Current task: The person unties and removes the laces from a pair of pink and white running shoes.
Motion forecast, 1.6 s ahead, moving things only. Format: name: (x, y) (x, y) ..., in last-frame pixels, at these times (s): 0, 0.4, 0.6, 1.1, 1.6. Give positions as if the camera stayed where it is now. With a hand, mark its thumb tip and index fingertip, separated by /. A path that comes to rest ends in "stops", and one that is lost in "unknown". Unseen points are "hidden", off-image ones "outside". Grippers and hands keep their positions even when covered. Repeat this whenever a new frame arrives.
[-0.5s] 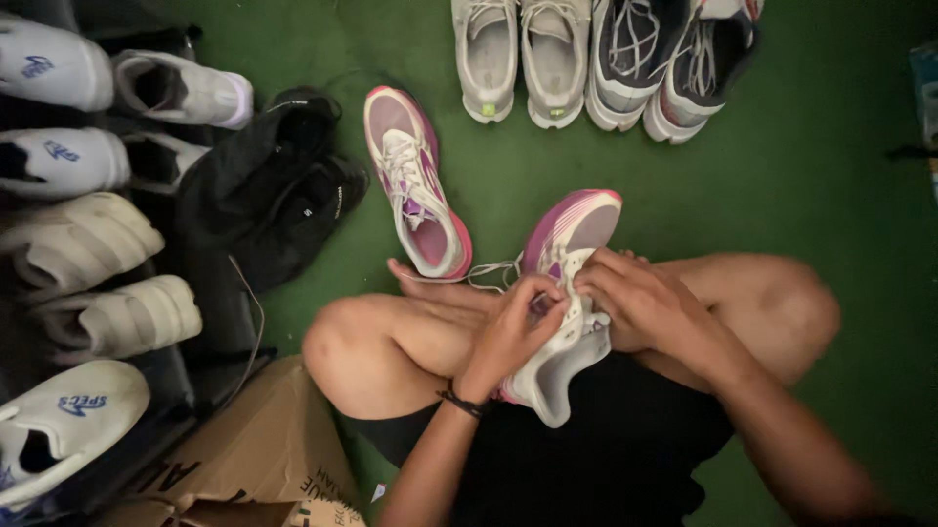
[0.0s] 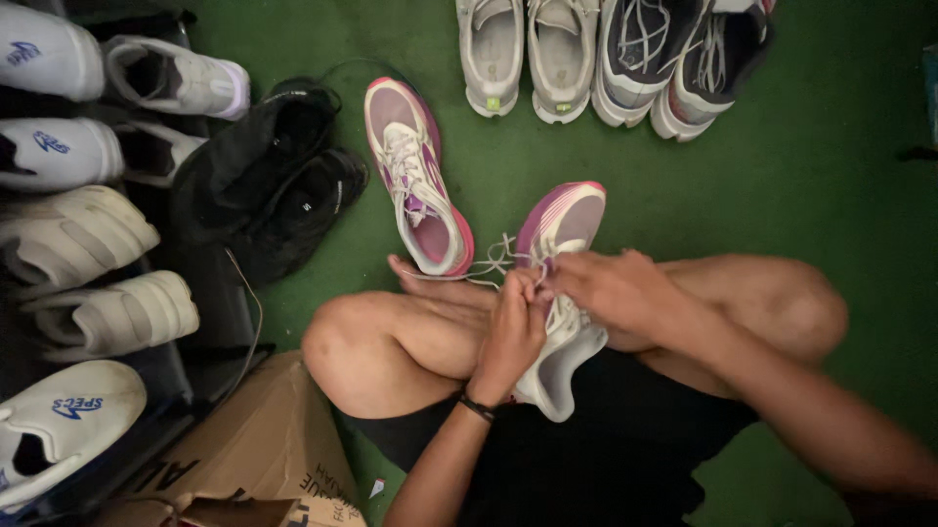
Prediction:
left hand: (555, 305)/(535, 306) (562, 333)/(558, 282) (553, 326)/(558, 286) (547, 299)/(552, 295) (534, 295)/(542, 287)
right hand: (577, 306)/(564, 299) (568, 278)/(576, 277) (557, 276)/(563, 272) (567, 300)/(571, 296) (555, 288)/(561, 282)

